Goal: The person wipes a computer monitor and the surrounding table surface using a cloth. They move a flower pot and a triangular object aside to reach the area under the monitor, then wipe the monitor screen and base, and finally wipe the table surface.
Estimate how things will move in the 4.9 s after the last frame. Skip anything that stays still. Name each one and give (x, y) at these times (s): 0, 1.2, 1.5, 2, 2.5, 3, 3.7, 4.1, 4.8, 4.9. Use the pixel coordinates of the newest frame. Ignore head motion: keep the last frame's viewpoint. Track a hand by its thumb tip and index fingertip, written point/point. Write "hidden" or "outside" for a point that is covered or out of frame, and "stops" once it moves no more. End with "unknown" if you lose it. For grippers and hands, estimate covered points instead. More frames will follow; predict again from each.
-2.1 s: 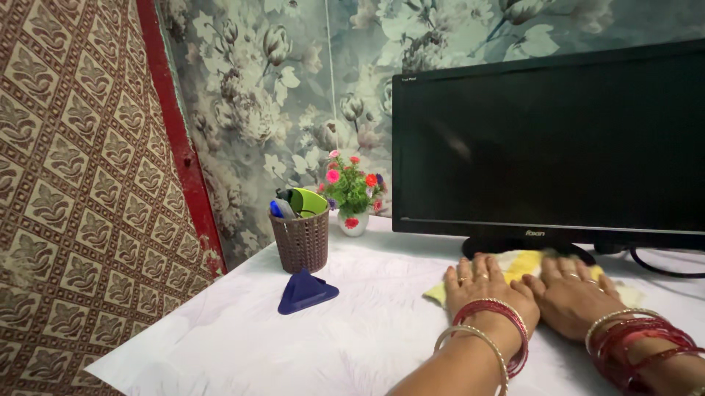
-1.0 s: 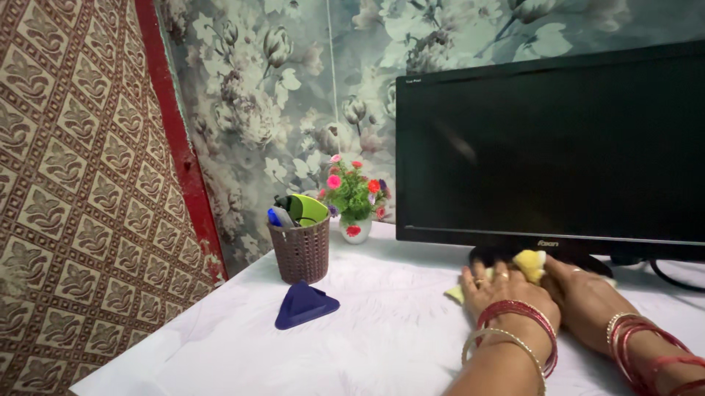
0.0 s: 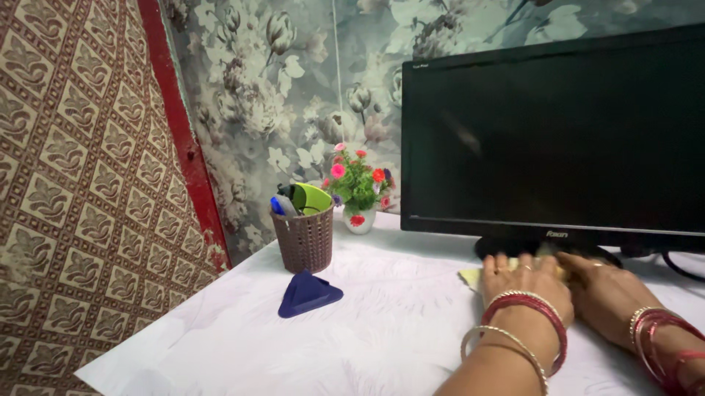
yellow and white cloth: (518, 267) (538, 259) (550, 254) (558, 268) (514, 230) (490, 228) (550, 269) (586, 276) (591, 305) (588, 308)
left hand: (559, 286)/(543, 256) (521, 251)/(519, 214) (516, 264)/(513, 227) (490, 270)/(483, 222) (464, 252)/(455, 222) (415, 221)/(409, 216) (519, 292)/(520, 226) (527, 282)/(517, 224) (552, 297)/(533, 246) (569, 311)/(552, 265)
right hand: (565, 277)/(561, 255) (543, 244)/(538, 218) (577, 229)/(573, 221) (588, 238)/(592, 226) (501, 261)/(485, 216) (431, 260)/(416, 213) (569, 266)/(541, 236) (604, 278)/(602, 245) (615, 312)/(622, 295) (602, 324)/(604, 299)

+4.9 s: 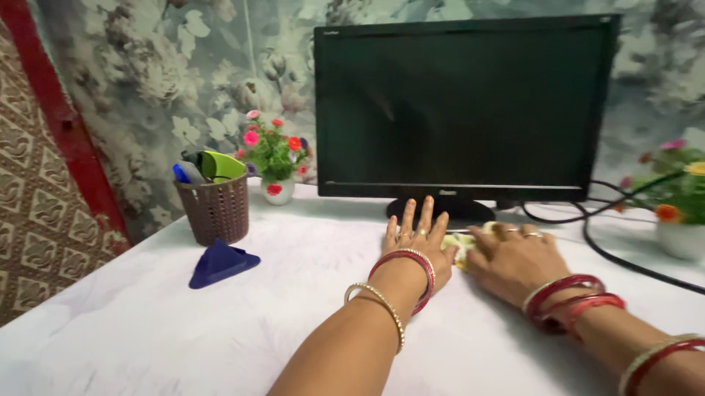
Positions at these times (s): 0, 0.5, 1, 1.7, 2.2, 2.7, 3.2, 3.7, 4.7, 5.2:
yellow and white cloth: (466, 244) (560, 287) outside outside outside outside outside outside outside outside
white pot with multicolored flowers: (680, 204) (680, 204) (680, 204) (680, 204) (687, 217) outside outside outside outside (703, 216)
left hand: (452, 247)/(441, 212) (542, 296)/(534, 260) outside outside/(679, 231) outside/(658, 244) outside outside outside outside/(674, 248) outside/(670, 249)
right hand: (475, 254)/(478, 236) (560, 307)/(559, 289) outside outside (700, 263)/outside outside outside outside outside outside

